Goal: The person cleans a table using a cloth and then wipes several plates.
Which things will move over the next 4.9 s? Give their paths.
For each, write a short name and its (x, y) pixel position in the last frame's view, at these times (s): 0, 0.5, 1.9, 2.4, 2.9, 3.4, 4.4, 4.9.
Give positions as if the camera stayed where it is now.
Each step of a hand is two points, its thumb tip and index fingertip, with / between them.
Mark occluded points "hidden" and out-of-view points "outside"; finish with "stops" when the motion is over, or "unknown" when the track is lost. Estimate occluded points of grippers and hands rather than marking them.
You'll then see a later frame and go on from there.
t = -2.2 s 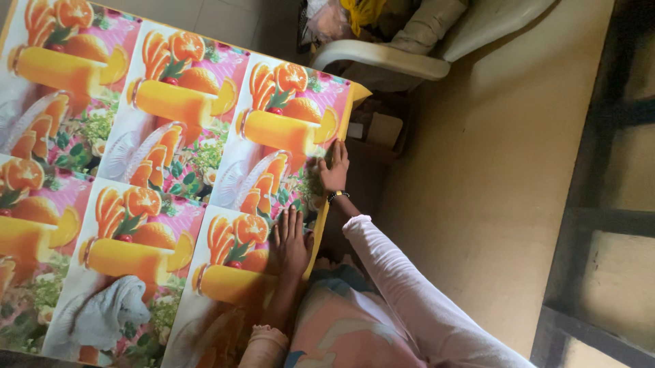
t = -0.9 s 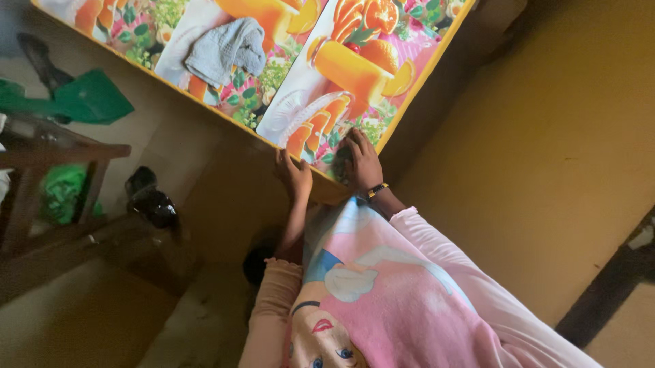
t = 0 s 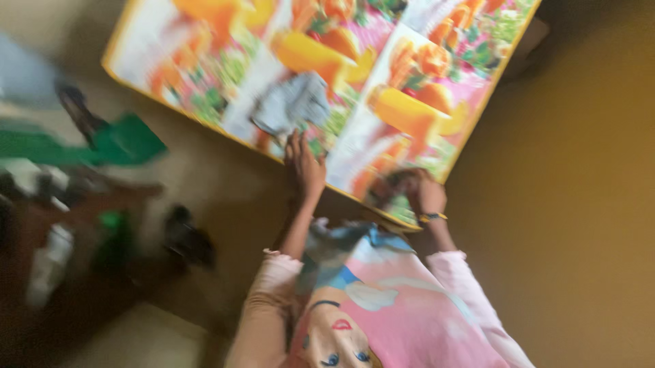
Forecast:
grey knitted cloth: (292, 104) (311, 96) (401, 61) (421, 62) (442, 83) (421, 152) (391, 203) (406, 207)
left hand: (323, 155)/(304, 132) (303, 109)/(298, 91) (362, 113)/(375, 96) (365, 122)/(380, 94) (369, 126)/(382, 95) (331, 152)/(342, 152) (316, 158)/(334, 157) (317, 157)/(334, 157)
right hand: (408, 183)/(408, 173) (322, 163)/(336, 147) (396, 62)/(397, 34) (405, 66)/(418, 38) (431, 91)/(448, 72) (404, 157)/(430, 147) (370, 209)/(384, 196) (382, 211)/(399, 197)

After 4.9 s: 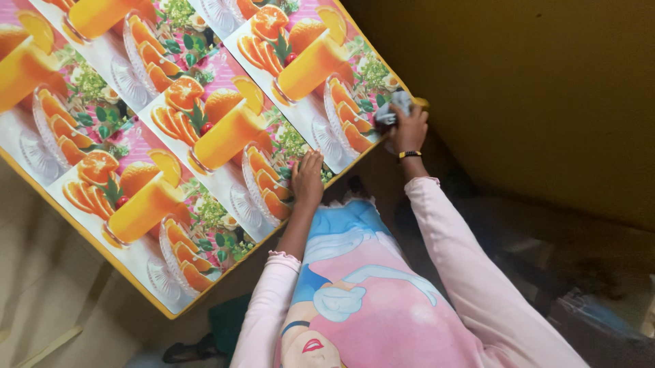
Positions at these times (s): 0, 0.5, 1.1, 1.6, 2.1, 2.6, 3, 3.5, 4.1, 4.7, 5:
grey knitted cloth: (395, 107) (367, 91) (300, 76) (247, 11) (317, 36) (366, 86) (332, 156) (409, 104) (343, 190) (220, 292) (174, 338)
left hand: (315, 172)/(322, 157) (320, 159)/(321, 152) (295, 120)/(287, 104) (292, 114)/(288, 98) (296, 113)/(290, 100) (312, 148)/(311, 136) (334, 185)/(335, 181) (340, 188)/(336, 169) (322, 220)/(321, 206) (215, 354)/(206, 327) outside
right hand: (390, 132)/(383, 111) (365, 110)/(361, 90) (310, 95)/(290, 79) (260, 28)/(236, 13) (328, 54)/(313, 33) (360, 108)/(358, 81) (333, 175)/(320, 156) (411, 135)/(405, 106) (349, 170)/(338, 176) (216, 287)/(210, 283) (172, 333)/(170, 328)

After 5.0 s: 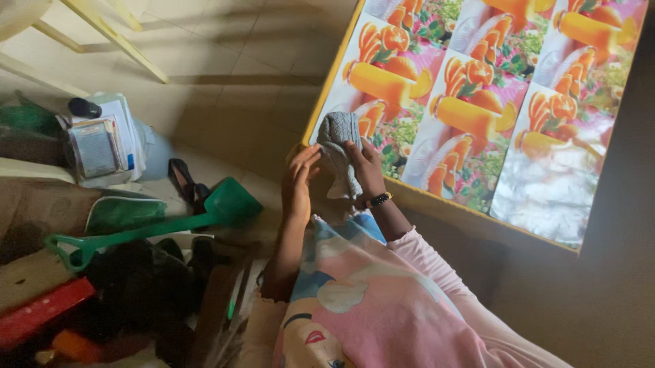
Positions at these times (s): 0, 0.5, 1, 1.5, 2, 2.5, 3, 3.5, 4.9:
grey knitted cloth: (340, 148) (282, 103) (230, 36) outside outside outside outside outside outside
left hand: (306, 161)/(313, 147) (237, 113)/(246, 102) (183, 42)/(196, 37) outside outside outside outside outside outside
right hand: (351, 145)/(344, 142) (291, 95)/(286, 92) (235, 24)/(231, 30) outside outside outside outside outside outside

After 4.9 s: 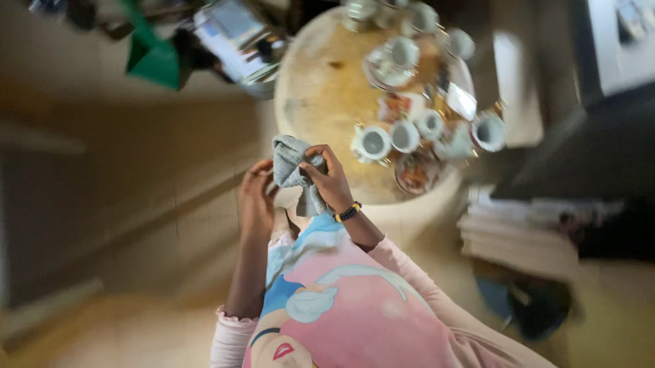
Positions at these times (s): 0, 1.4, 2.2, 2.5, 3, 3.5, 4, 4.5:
grey knitted cloth: (297, 169) (446, 203) (477, 208) (480, 206) (471, 199) (455, 199) (395, 189) (313, 202)
white saucer with red patterned rim: (418, 173) (418, 173) (412, 175) (415, 175) (424, 182) (409, 196) (397, 197) (328, 203)
left hand: (261, 171)/(265, 162) (390, 170)/(395, 173) (392, 184)/(389, 190) (395, 181)/(388, 186) (406, 183)/(401, 191) (390, 195)/(378, 196) (368, 196)/(365, 184) (296, 210)/(304, 200)
right hand: (303, 165)/(308, 157) (443, 194)/(460, 195) (475, 201)/(480, 198) (478, 200)/(483, 196) (469, 196)/(473, 187) (450, 198)/(455, 186) (395, 192)/(399, 172) (320, 218)/(301, 210)

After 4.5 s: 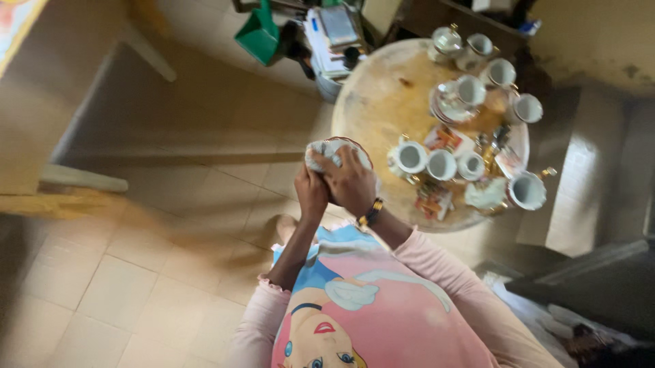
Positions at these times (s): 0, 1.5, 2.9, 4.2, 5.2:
grey knitted cloth: (327, 156) (86, 122) outside outside outside
white saucer with red patterned rim: (341, 167) (93, 115) outside outside outside
left hand: (310, 161)/(321, 160) (87, 151)/(90, 139) outside outside outside
right hand: (327, 175)/(314, 156) (104, 139)/(81, 135) outside outside outside

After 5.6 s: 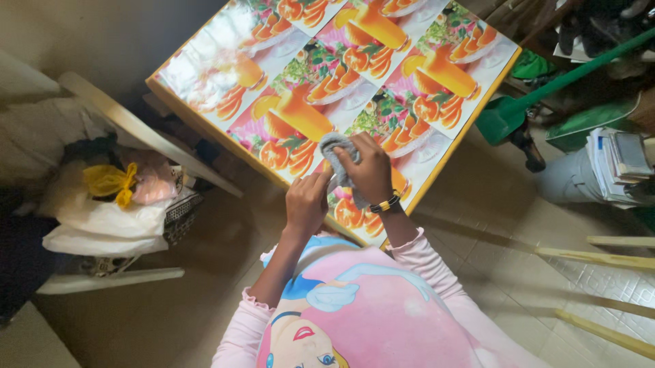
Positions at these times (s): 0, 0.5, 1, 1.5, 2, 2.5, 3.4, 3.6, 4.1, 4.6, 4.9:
grey knitted cloth: (340, 156) (378, 153) (376, 145) (386, 145) (349, 121) (366, 116) (382, 121) (342, 126) (376, 152) (358, 138) (348, 140)
white saucer with red patterned rim: (333, 178) (343, 154) (341, 138) (340, 142) (341, 159) (348, 154) (350, 154) (343, 165) (343, 145) stops
left hand: (326, 186)/(330, 174) (322, 148)/(320, 139) (307, 123)/(326, 132) (315, 127)/(330, 129) (326, 145)/(339, 150) (334, 146)/(342, 159) (343, 158)/(349, 144) (345, 168)/(351, 163) (322, 139)/(331, 131) stops
right hand: (338, 151)/(346, 146) (386, 140)/(376, 148) (365, 151)/(375, 139) (378, 160)/(387, 132) (348, 127)/(356, 112) (366, 122)/(377, 113) (381, 120)/(392, 115) (342, 143)/(348, 126) (373, 148)/(386, 145) (361, 152)/(363, 132) (347, 156)/(345, 138)

